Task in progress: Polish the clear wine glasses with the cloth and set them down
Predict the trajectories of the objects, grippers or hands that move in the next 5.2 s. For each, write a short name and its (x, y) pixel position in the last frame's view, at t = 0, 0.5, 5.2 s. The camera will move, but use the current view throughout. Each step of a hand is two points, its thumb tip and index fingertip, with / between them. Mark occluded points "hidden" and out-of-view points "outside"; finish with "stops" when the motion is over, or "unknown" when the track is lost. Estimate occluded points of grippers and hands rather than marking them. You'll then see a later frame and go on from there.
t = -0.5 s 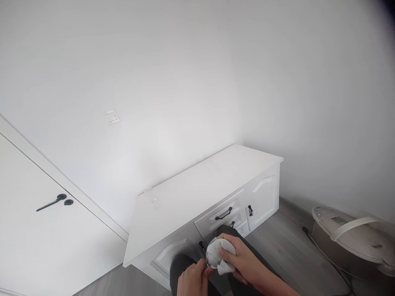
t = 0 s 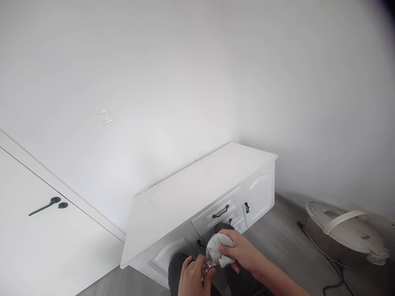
clear wine glass: (213, 255) (207, 248) (204, 260)
white polishing cloth: (222, 249) (213, 242) (211, 259)
left hand: (214, 266)/(210, 272) (212, 258)/(206, 277) (201, 248)/(200, 242)
right hand: (215, 251)/(216, 249) (210, 240)/(209, 238) (204, 277)/(200, 263)

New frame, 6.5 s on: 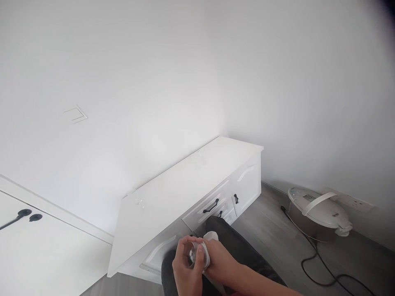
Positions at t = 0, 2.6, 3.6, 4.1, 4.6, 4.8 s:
clear wine glass: (197, 255) (196, 259) (191, 267) (210, 257) (235, 212) (229, 192)
white polishing cloth: (207, 247) (205, 292) (217, 277) (221, 286) (243, 238) (235, 213)
left hand: (198, 243)/(196, 244) (207, 249)/(203, 252) (191, 246)/(188, 251) (225, 260)/(211, 240) (194, 286)/(191, 273) (193, 281)/(191, 270)
right hand: (199, 269)/(198, 266) (194, 270)/(198, 279) (204, 249)/(209, 257) (210, 264)/(210, 266) (228, 217)/(227, 218) (224, 196)/(224, 199)

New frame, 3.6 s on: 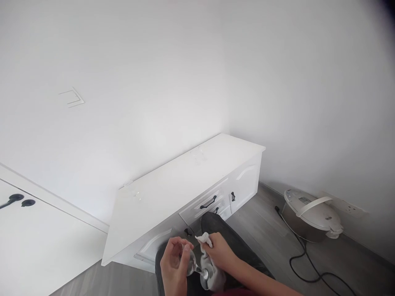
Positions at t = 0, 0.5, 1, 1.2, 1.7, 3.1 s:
clear wine glass: (189, 261) (206, 251) (233, 208) (228, 188) (213, 162) (208, 161)
white polishing cloth: (211, 270) (215, 277) (239, 234) (233, 209) (219, 179) (216, 170)
left hand: (189, 240)/(186, 244) (222, 255)/(208, 235) (187, 275)/(185, 262) (186, 269)/(184, 260) (185, 272)/(185, 262) (179, 239)/(183, 249)
right hand: (200, 243)/(204, 250) (205, 256)/(205, 258) (226, 213)/(224, 214) (223, 192)/(223, 195) (213, 169)/(213, 171) (215, 171)/(215, 171)

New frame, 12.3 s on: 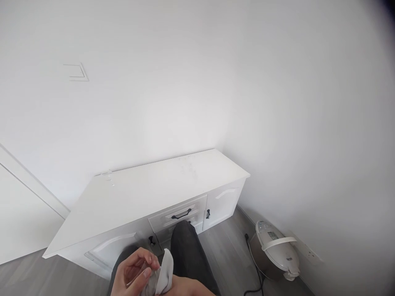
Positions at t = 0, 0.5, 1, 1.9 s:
clear wine glass: (150, 280) (156, 284) (144, 276) (191, 215)
white polishing cloth: (164, 273) (163, 261) (168, 263) (188, 232)
right hand: outside/(151, 290) (167, 246)/(163, 274) (167, 250)/(159, 273) (181, 213)/(181, 219)

